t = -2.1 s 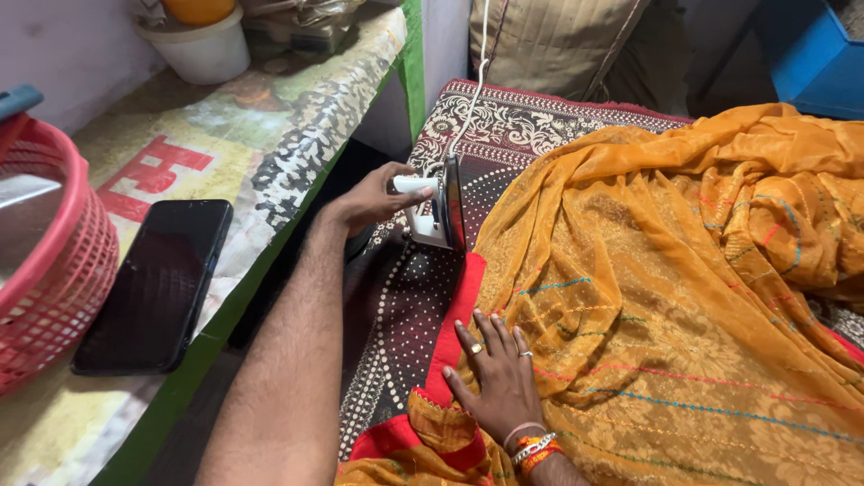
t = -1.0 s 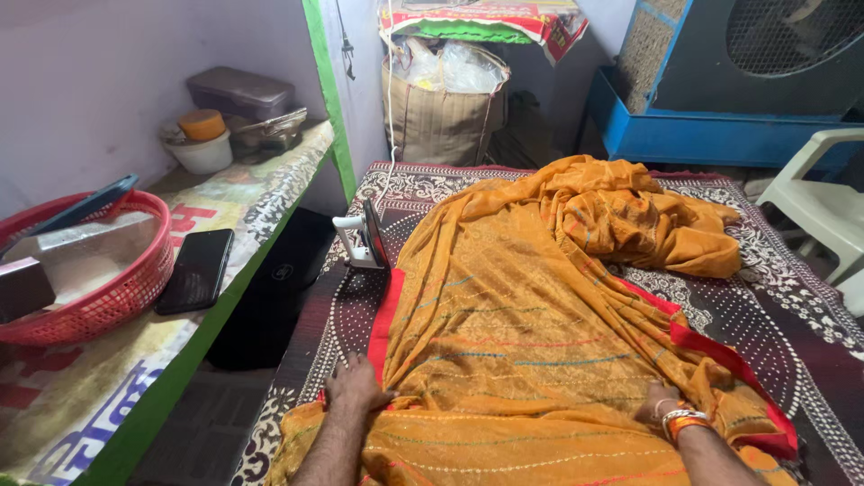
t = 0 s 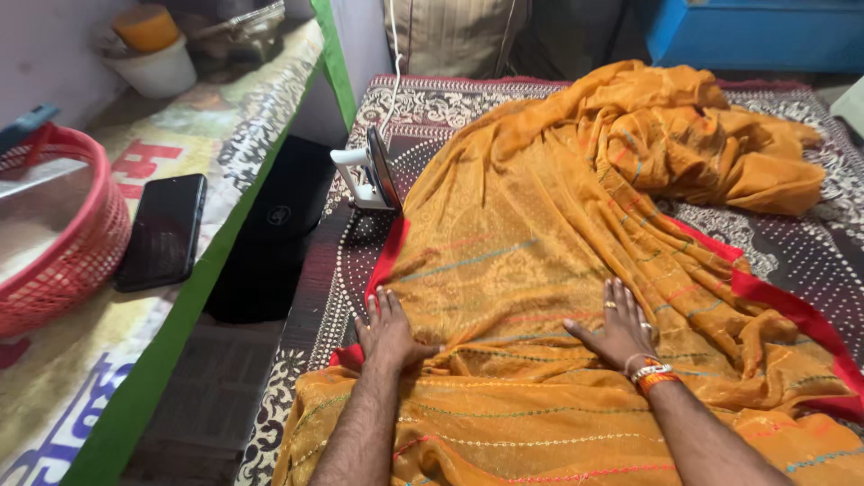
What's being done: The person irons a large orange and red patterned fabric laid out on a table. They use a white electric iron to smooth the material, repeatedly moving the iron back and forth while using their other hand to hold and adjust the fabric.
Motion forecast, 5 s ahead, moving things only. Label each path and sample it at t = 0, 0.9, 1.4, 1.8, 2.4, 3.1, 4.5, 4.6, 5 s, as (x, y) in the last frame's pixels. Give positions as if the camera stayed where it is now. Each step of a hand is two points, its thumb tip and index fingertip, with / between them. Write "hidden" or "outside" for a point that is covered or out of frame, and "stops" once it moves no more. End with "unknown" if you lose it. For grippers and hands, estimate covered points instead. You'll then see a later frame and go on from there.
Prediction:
orange fabric with red border: (547, 263) (545, 262) (557, 271) (554, 258) (557, 260) (562, 267) (572, 288) stops
left hand: (443, 354)/(386, 289) (428, 355)/(375, 294) (408, 361)/(362, 300) (437, 314)/(413, 282) (401, 348)/(385, 311) (434, 336)/(399, 282) (425, 304)/(431, 305) (425, 310)/(429, 316) (422, 308)/(416, 317)
right hand: (562, 323)/(610, 276) (539, 346)/(590, 289) (555, 369)/(605, 308) (550, 336)/(584, 295) (550, 353)/(602, 307) (541, 356)/(582, 311) (599, 338)/(602, 304) (591, 337)/(577, 310) (578, 337)/(563, 329)

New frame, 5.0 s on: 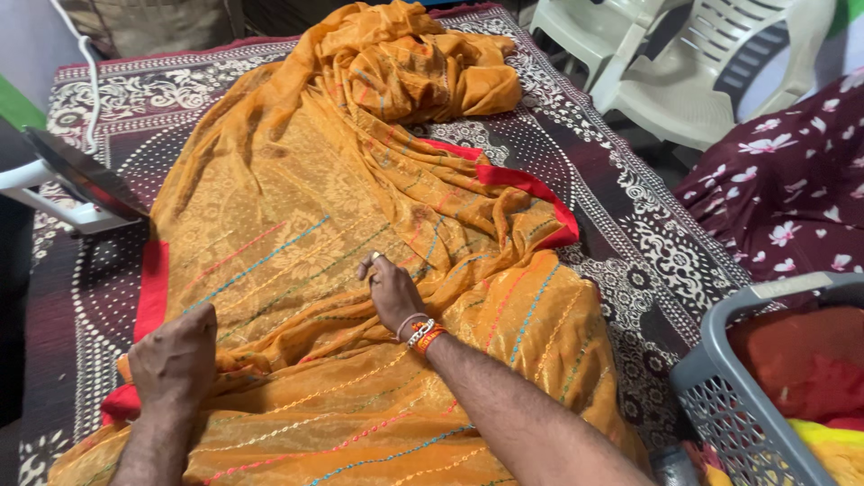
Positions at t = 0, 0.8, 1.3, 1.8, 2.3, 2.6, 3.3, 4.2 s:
left hand: (202, 317)/(201, 328) (368, 261)/(375, 269) (373, 307)/(368, 281) (309, 316)/(287, 294) (324, 314)/(310, 293) (335, 331)/(327, 324) (318, 322)/(316, 319) (226, 303)/(227, 312)
right hand: (379, 275)/(364, 274) (322, 295)/(302, 316) (301, 297)/(282, 319) (323, 285)/(303, 302) (316, 358)/(282, 290) (306, 389)/(274, 319) (300, 387)/(244, 325) (349, 291)/(338, 303)

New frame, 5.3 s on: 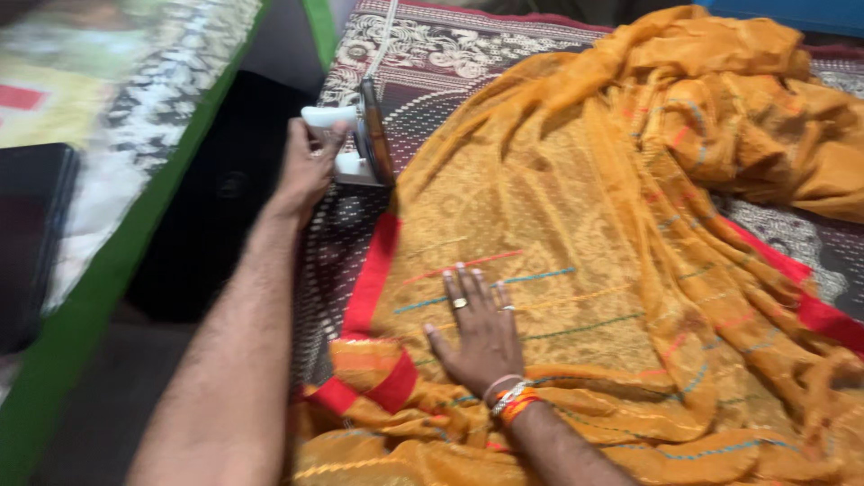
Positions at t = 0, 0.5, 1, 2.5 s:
white electric iron: (360, 136) (408, 211) (427, 241) (384, 288)
left hand: (349, 118)/(329, 118) (422, 193)/(398, 180) (447, 216)/(421, 211) (399, 266)/(373, 257)
right hand: (428, 327)/(450, 268) (454, 302)/(486, 248) (483, 315)/(514, 267) (482, 309)/(504, 261)

